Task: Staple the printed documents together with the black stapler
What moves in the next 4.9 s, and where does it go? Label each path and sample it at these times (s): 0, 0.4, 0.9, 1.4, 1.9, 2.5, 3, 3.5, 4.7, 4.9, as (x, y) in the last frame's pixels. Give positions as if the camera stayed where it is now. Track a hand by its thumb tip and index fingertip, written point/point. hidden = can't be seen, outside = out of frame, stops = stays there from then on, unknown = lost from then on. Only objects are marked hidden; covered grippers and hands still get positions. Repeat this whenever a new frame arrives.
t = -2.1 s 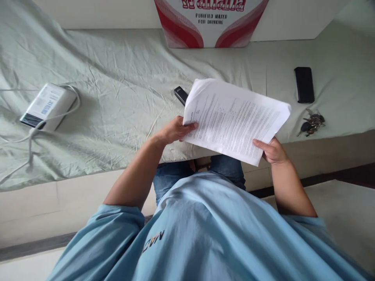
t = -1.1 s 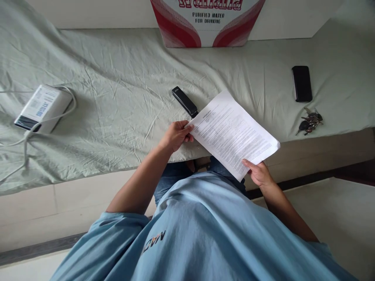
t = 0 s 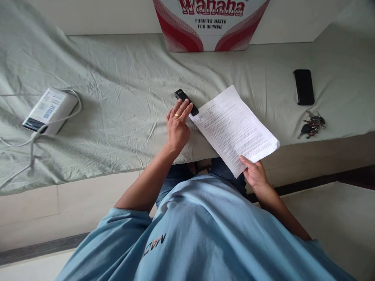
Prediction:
stack of printed documents: (234, 130) (234, 131) (230, 126) (214, 136) (212, 136) (217, 136) (217, 138) (214, 137) (213, 134) (212, 133)
black stapler: (187, 102) (186, 103) (182, 97) stops
left hand: (185, 122)/(194, 106) (187, 122)/(195, 105) (208, 137)/(209, 134) (200, 135)/(198, 132) (182, 124)/(192, 127) (182, 124)/(192, 126) (178, 123)/(191, 123) (180, 124)/(194, 125) (182, 125)/(189, 126) (180, 125)/(190, 125)
right hand: (239, 156)/(241, 148) (238, 158)/(241, 150) (232, 161)/(233, 154) (241, 138)/(241, 126) (236, 127)/(233, 127) (244, 129)/(243, 129) (241, 127)/(239, 125) (235, 126)/(234, 124) (240, 121)/(243, 128) (238, 121)/(243, 128)

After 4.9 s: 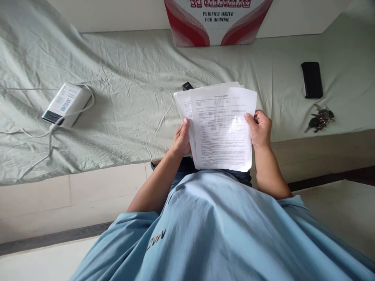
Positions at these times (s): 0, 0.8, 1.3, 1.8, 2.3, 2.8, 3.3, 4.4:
stack of printed documents: (219, 126) (225, 129) (222, 129) (219, 132) (216, 131) (223, 73) (219, 87) (218, 135)
left hand: (187, 117)/(196, 119) (196, 120)/(204, 125) (196, 122)/(204, 126) (198, 122)/(203, 127) (196, 122)/(202, 125) (195, 87)/(200, 88) (201, 106)/(203, 111) (199, 118)/(201, 127)
right hand: (245, 114)/(249, 122) (252, 114)/(256, 124) (246, 114)/(250, 122) (240, 114)/(243, 119) (233, 124)/(229, 123) (255, 86)/(249, 82) (240, 99)/(238, 94) (237, 126)/(231, 128)

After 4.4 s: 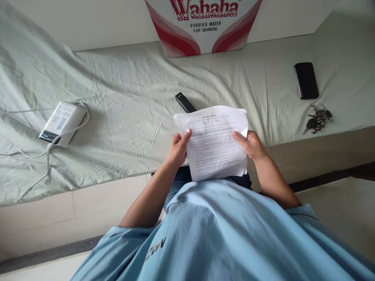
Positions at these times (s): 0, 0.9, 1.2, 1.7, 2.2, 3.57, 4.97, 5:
stack of printed documents: (214, 144) (214, 143) (214, 143) (215, 145) (216, 147) (225, 143) (227, 139) (227, 139)
left hand: (192, 129)/(197, 135) (197, 126)/(198, 130) (196, 126)/(198, 131) (201, 127)/(201, 133) (194, 123)/(193, 139) (196, 123)/(187, 133) (189, 117)/(192, 109) (189, 117)/(192, 109)
right hand: (232, 134)/(227, 135) (242, 117)/(243, 118) (242, 116)/(243, 118) (216, 108)/(207, 100) (197, 120)/(196, 125) (227, 115)/(238, 123) (233, 111)/(243, 117) (233, 111)/(243, 117)

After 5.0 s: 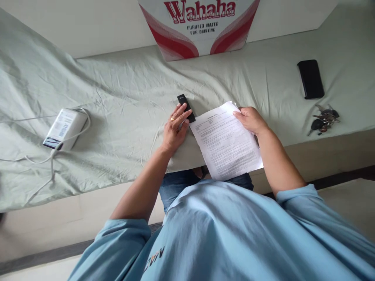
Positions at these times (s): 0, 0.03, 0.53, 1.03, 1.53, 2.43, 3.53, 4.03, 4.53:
stack of printed documents: (227, 141) (227, 141) (226, 145) (225, 134) (217, 140) (214, 139) stops
right hand: (232, 113)/(243, 119) (232, 113)/(243, 119) (238, 125)/(241, 128) (245, 119)/(239, 117) (236, 129)/(237, 122) (234, 124)/(235, 124) (234, 125)/(235, 124) (239, 119)/(243, 124) (233, 118)/(237, 122)

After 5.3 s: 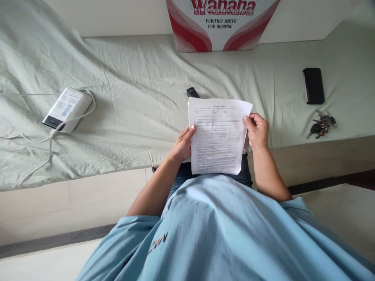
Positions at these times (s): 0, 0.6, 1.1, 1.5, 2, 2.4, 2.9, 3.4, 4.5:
stack of printed documents: (218, 135) (218, 135) (219, 121) (233, 87) (233, 99) (236, 142) (233, 147) (233, 148) (236, 135)
left hand: (194, 124)/(200, 125) (197, 126)/(202, 128) (199, 116)/(202, 117) (211, 101)/(213, 95) (214, 124)/(216, 125) (218, 139)/(219, 148) (208, 122)/(204, 132) (206, 120)/(201, 129) (197, 116)/(196, 113)
right hand: (243, 115)/(244, 120) (244, 114)/(243, 117) (238, 128)/(235, 122) (252, 112)/(253, 95) (247, 119)/(244, 110) (253, 132)/(248, 136) (251, 136)/(245, 140) (248, 129)/(251, 136) (241, 113)/(245, 118)

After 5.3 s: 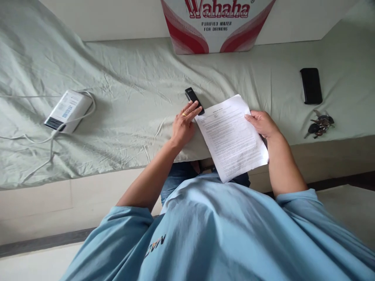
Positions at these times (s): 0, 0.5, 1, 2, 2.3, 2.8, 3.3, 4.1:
stack of printed documents: (232, 138) (235, 132) (225, 139) (228, 135) (226, 137) (225, 136) (225, 137) (221, 142)
left hand: (194, 121)/(203, 108) (195, 124)/(207, 126) (204, 127)/(205, 132) (195, 121)/(200, 124) (196, 122)/(201, 123) (196, 122)/(201, 124) (194, 120)/(200, 123) (191, 120)/(198, 124)
right hand: (242, 117)/(250, 123) (257, 120)/(253, 124) (245, 122)/(246, 119) (254, 117)/(254, 118) (249, 117)/(249, 119) (247, 117)/(247, 119) (251, 116)/(252, 119) (241, 116)/(245, 123)

